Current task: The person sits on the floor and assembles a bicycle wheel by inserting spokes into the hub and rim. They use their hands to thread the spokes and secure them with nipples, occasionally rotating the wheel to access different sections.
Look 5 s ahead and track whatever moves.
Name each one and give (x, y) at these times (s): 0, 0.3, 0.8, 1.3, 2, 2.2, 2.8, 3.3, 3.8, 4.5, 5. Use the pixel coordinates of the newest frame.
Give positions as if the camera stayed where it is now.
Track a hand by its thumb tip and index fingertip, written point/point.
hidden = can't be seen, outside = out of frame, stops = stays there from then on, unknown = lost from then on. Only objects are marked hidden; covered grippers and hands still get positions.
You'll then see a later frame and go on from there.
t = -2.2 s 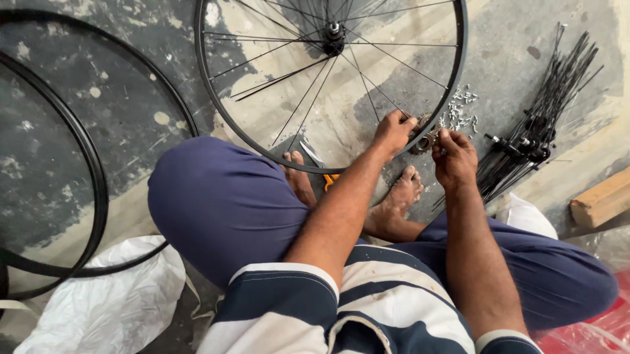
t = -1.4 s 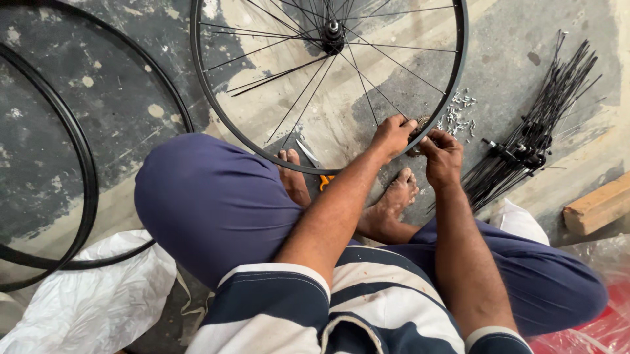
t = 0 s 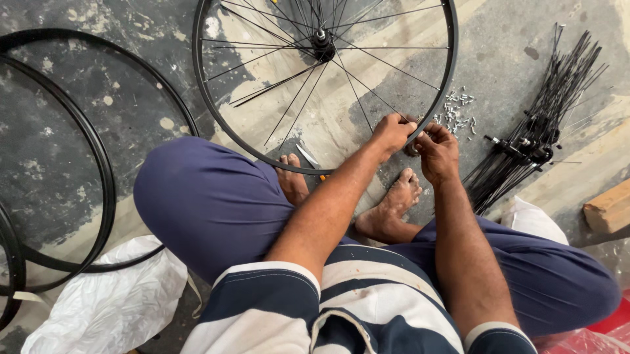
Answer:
black spoked bicycle wheel: (323, 47) (323, 44) (327, 44) (333, 41) (330, 40) (335, 40) (335, 39) (333, 39) (335, 38) (329, 33) (324, 36)
left hand: (415, 123)/(414, 124) (417, 120)/(412, 127) (420, 121)/(409, 129) (425, 119)/(419, 126) (421, 119)/(414, 124) (421, 123)/(413, 127) (426, 119)/(422, 128) (424, 120)/(414, 130) (411, 108)/(395, 109) (405, 115)/(405, 114) (410, 112)/(406, 110)
right hand: (419, 132)/(423, 126) (419, 133)/(423, 126) (439, 131)/(438, 127) (447, 130)/(446, 122) (443, 130)/(445, 122) (443, 129)/(443, 122) (434, 127)/(429, 124) (431, 128)/(426, 126) (431, 127)/(428, 124) (438, 123)/(440, 120) (421, 127)/(424, 121)

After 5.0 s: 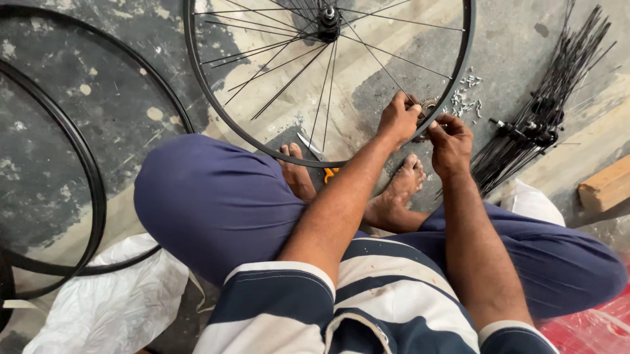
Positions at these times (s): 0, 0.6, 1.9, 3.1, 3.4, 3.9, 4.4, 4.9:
left hand: (419, 107)/(414, 104) (416, 107)/(413, 106) (414, 110)/(410, 108) (412, 105)/(404, 92) (413, 103)/(401, 93) (414, 112)/(396, 110) (410, 121)/(408, 114) (414, 112)/(407, 111)
right hand: (432, 123)/(434, 117) (427, 126)/(428, 121) (421, 131)/(421, 128) (416, 113)/(414, 110) (415, 114)/(414, 111) (411, 125)/(408, 120) (423, 122)/(416, 120) (425, 118)/(419, 118)

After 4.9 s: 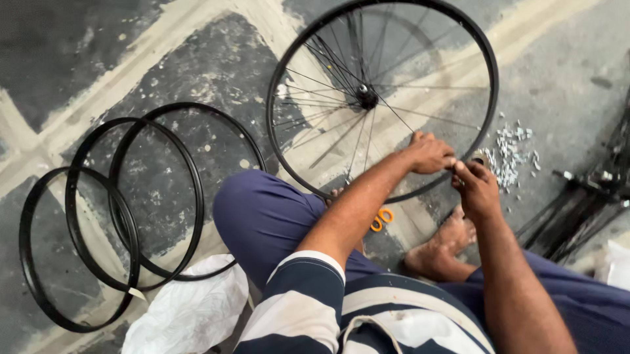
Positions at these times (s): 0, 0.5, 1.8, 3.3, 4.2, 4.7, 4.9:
left hand: (452, 161)/(448, 161) (451, 153)/(448, 149) (452, 152)/(451, 146) (355, 97)/(354, 97) (355, 104)/(348, 107) (422, 144)/(423, 146) (418, 177)/(417, 180)
right hand: (459, 165)/(456, 165) (456, 152)/(453, 154) (461, 147)/(454, 149) (435, 172)/(439, 177) (435, 170)/(439, 178) (433, 160)/(435, 175) (445, 158)/(444, 172)

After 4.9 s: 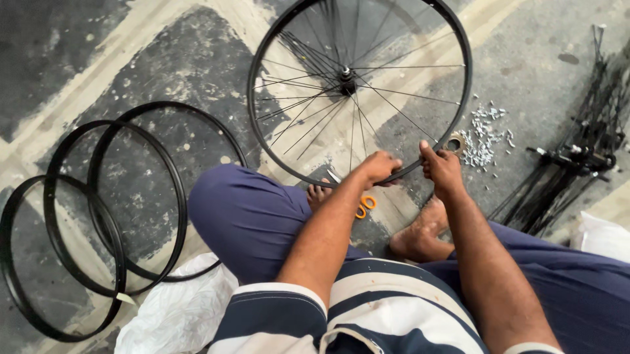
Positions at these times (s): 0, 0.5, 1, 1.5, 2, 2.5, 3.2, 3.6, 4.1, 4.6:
black spoked bicycle wheel: (348, 83) (327, 83) stops
left hand: (397, 164)/(397, 166) (407, 135)/(408, 139) (410, 136)/(410, 142) (407, 135)/(408, 144) (408, 135)/(408, 145) (410, 137)/(410, 145) (410, 139)/(409, 147) (405, 138)/(404, 147) (408, 138)/(408, 147) (410, 137)/(409, 144)
right hand: (424, 143)/(422, 157) (437, 151)/(437, 144) (422, 151)/(423, 146) (415, 154)/(418, 149) (410, 150)/(411, 147) (414, 150)/(417, 147) (411, 152)/(415, 146) (419, 150)/(418, 145) (417, 151)/(416, 149) (414, 150)/(412, 146)

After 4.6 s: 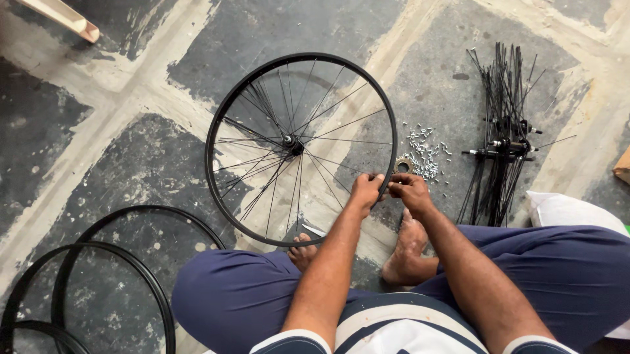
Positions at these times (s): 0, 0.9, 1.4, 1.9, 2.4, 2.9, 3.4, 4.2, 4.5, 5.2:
black spoked bicycle wheel: (293, 146) (291, 145) (292, 146) (274, 150) stops
left hand: (383, 174)/(385, 180) (377, 172)/(365, 181) (359, 191)/(359, 195) (363, 180)/(360, 179) (364, 178)/(358, 178) (363, 179)/(359, 178) (361, 178)/(355, 177) (364, 179)/(358, 178) (362, 177)/(357, 178) (358, 181)/(356, 178)
right hand: (390, 184)/(387, 181) (390, 182)/(390, 177) (391, 184)/(390, 183) (378, 191)/(376, 186) (373, 192)/(372, 187) (371, 190)/(371, 185) (370, 192)/(370, 188) (371, 192)/(371, 187) (370, 188)/(370, 185) (368, 194)/(370, 189)

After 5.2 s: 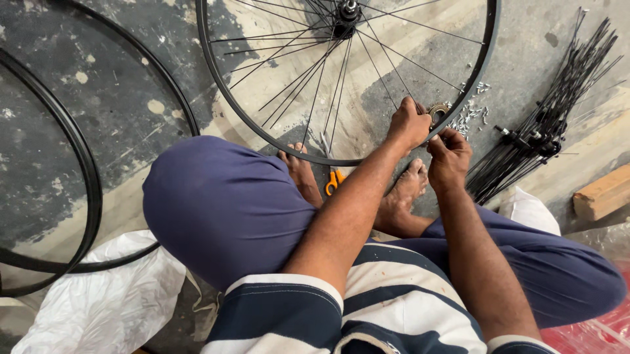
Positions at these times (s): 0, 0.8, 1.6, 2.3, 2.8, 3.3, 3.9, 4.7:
black spoked bicycle wheel: (345, 21) (345, 21) (370, 29) (370, 25) (347, 8) (347, 16) (348, 13) (344, 21)
left hand: (425, 116)/(419, 111) (428, 117)/(411, 103) (436, 125)/(432, 120) (436, 124)/(429, 119) (427, 118)/(423, 106) (433, 116)/(429, 105) (435, 115)/(431, 108) outside
right hand: (432, 136)/(435, 131) (428, 134)/(434, 129) (447, 130)/(432, 134) (459, 122)/(434, 136) (451, 116)/(432, 121) (446, 112)/(429, 116) (447, 111)/(430, 119) (438, 111)/(426, 122)

